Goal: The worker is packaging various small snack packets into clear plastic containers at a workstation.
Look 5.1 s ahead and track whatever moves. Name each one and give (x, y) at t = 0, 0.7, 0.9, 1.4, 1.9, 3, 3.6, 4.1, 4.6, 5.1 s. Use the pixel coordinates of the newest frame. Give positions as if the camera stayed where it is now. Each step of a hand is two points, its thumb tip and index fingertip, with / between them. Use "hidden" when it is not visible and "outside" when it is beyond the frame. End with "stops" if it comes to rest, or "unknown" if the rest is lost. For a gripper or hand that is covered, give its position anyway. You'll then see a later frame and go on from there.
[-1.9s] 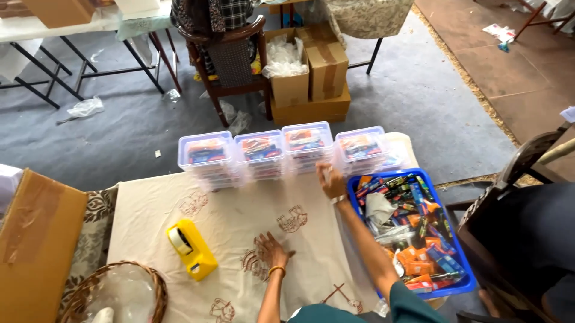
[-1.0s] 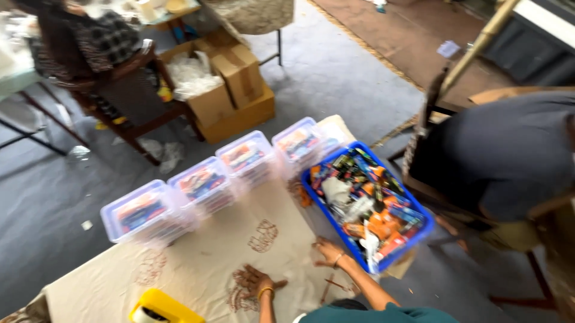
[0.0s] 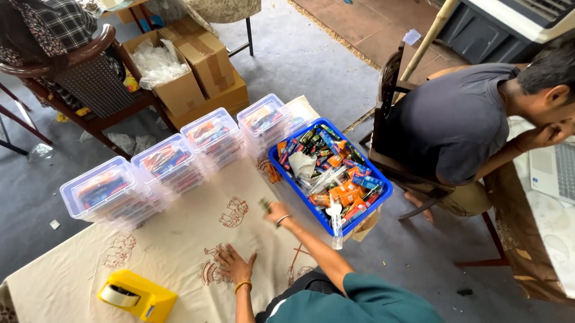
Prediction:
small dark green bottle: (266, 206) (235, 220) stops
orange sachet packet: hidden hidden (352, 185) (260, 216) (252, 205) stops
small red toothpaste box: hidden hidden hidden hidden hidden (297, 147) (297, 147) (304, 147) (244, 230) (244, 230)
white wiping cloth: (302, 166) (302, 166) (302, 166) (302, 166) (302, 166) (302, 166) (302, 166) (302, 166) (302, 166) (305, 153)
left hand: (256, 251)/(224, 242) (254, 256)/(228, 244) (254, 256)/(228, 245) (250, 264)/(236, 245) (248, 265)/(235, 248) (252, 264)/(236, 249) (252, 263)/(235, 247) (258, 265)/(237, 247) (265, 265)/(239, 244) (256, 250)/(238, 239)
right hand: (266, 212)/(270, 205) (346, 198)/(343, 185) (348, 191)/(347, 183) (256, 226)/(256, 218) (341, 211)/(341, 199) (323, 152)/(326, 146) (312, 149)/(310, 144) (301, 155)/(296, 150) (280, 187)/(276, 184) (304, 159)/(305, 154)

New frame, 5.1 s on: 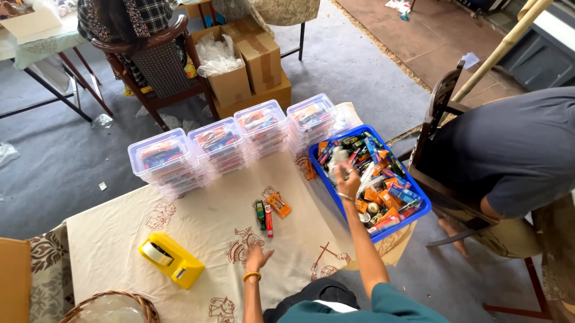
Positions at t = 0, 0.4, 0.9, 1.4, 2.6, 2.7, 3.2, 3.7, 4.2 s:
white wiping cloth: (339, 161) (282, 210) (245, 219) (251, 215) (252, 230) (254, 224) (264, 214) (275, 222) (271, 217)
left hand: (277, 246)/(261, 233) (271, 210)/(276, 206) (242, 213)/(243, 212) (229, 212)/(228, 208) (235, 213)/(234, 208) (238, 214)/(235, 210) (230, 207)/(237, 211) (262, 203)/(252, 198) (268, 224)/(268, 220)
right hand: (337, 167)/(339, 162) (288, 210)/(286, 200) (250, 216)/(261, 203) (269, 195)/(266, 200) (264, 210)/(266, 206) (267, 214)/(267, 209) (284, 195)/(280, 202) (271, 214)/(266, 209) (274, 202)/(280, 197)

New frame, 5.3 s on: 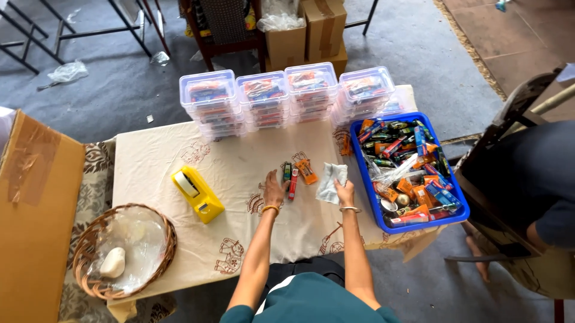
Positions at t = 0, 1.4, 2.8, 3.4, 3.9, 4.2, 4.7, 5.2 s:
small dark green bottle: (287, 172) (267, 167) (257, 170) (245, 175) (221, 176) (235, 177) (260, 157) (264, 157)
white wiping cloth: (332, 182) (311, 170) (287, 166) (275, 167) (243, 171) (257, 173) (275, 165) (288, 170)
left hand: (287, 181)/(276, 168) (277, 169)/(281, 168) (277, 169)/(275, 167) (261, 170)/(258, 171) (240, 171)/(236, 171) (252, 173)/(248, 173) (273, 166)/(269, 163) (277, 169)/(279, 165)
right hand: (331, 180)/(332, 179) (322, 166)/(318, 165) (288, 173)/(289, 168) (318, 163)/(312, 170) (458, 253)/(447, 253) unknown

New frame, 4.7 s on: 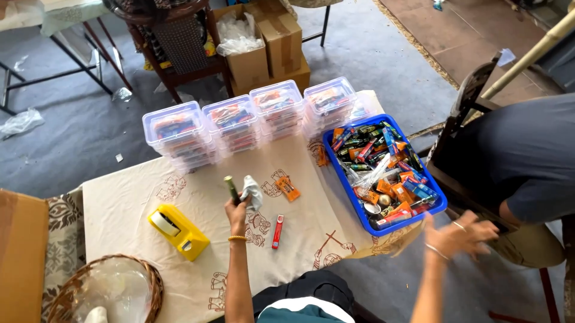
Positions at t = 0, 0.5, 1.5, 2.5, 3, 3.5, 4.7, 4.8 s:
small dark green bottle: (233, 190) (239, 190) hidden (272, 211) (266, 190) (251, 203) (265, 203) (266, 204)
white wiping cloth: (252, 193) (265, 197) (264, 186) (264, 200) (265, 199) (255, 204) (273, 193) (277, 191)
left hand: (249, 194)/(245, 191) (254, 198)/(255, 193) (270, 205)/(260, 192) (261, 205)/(250, 196) (264, 210)/(264, 208) (259, 211)/(243, 205) (268, 211)/(270, 209) (263, 210)/(269, 210)
right hand: (425, 215)/(471, 216) (266, 197)/(261, 188) (267, 174)/(267, 178) (268, 188)/(262, 200) (273, 191)/(265, 191) (259, 197)/(249, 205) (268, 190)/(271, 198) (276, 188)/(276, 193)

